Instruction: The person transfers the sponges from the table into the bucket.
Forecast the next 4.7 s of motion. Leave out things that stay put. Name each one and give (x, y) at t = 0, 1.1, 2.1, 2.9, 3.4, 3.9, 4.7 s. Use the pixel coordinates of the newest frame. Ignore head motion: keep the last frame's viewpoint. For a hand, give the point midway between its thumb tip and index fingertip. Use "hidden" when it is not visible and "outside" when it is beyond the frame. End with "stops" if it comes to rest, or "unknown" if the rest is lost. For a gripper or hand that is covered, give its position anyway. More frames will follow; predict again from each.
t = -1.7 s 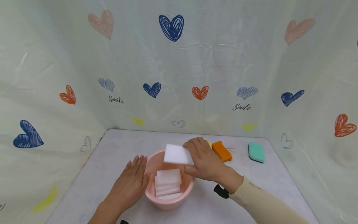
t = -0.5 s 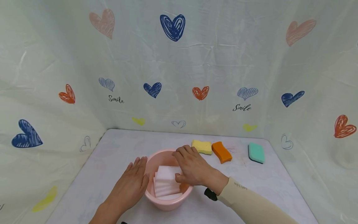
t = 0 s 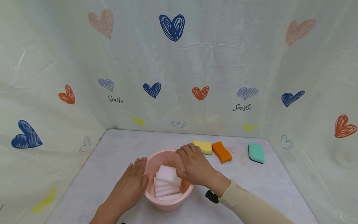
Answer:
orange sponge: (222, 152) (222, 152) (221, 150) (226, 146) (200, 146) (173, 175) (167, 189)
right hand: (175, 162) (215, 147) (225, 159) (230, 153) (207, 151) (178, 176) (173, 184)

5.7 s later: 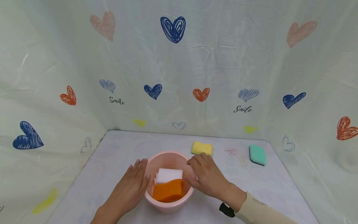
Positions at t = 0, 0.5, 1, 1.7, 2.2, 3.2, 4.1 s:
right hand: (185, 174) (211, 153) (234, 149) (253, 153) (259, 158) (264, 161) (258, 159)

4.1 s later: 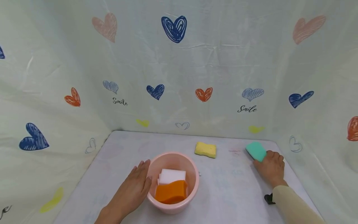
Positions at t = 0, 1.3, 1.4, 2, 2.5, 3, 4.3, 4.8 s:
teal scouring sponge: (257, 152) (191, 148) (182, 155) (169, 167) (168, 174) stops
right hand: (264, 160) (198, 154) (191, 158) (176, 168) (176, 171) (181, 165) (211, 146) (212, 151)

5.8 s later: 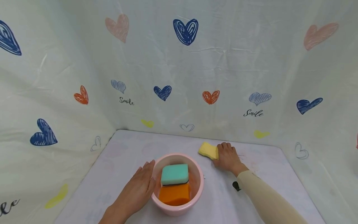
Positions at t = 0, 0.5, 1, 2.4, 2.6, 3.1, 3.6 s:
yellow sponge: (209, 151) (211, 149) (212, 148) (180, 176) (179, 180) (177, 189) (177, 189)
right hand: (216, 156) (218, 153) (220, 152) (186, 176) (186, 181) (183, 186) (184, 184)

